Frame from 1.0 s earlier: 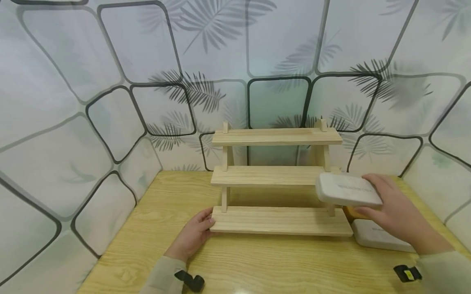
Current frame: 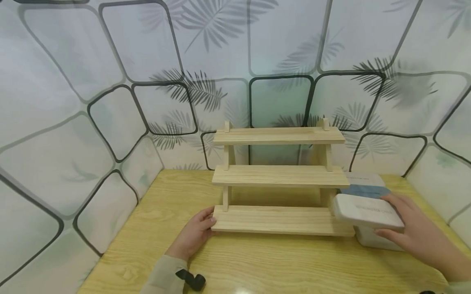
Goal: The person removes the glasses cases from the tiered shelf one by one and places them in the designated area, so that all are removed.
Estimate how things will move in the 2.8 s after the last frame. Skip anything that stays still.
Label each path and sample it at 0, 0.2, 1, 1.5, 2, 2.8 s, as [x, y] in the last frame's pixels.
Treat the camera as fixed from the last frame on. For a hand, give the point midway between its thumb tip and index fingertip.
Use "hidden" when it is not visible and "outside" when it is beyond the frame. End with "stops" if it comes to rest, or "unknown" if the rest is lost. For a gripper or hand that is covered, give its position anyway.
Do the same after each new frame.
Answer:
white glasses case: [368, 212] [376, 221] [402, 250] [400, 258] stops
right hand: [374, 213] [382, 221] [408, 250] [406, 255] [406, 258] [408, 261]

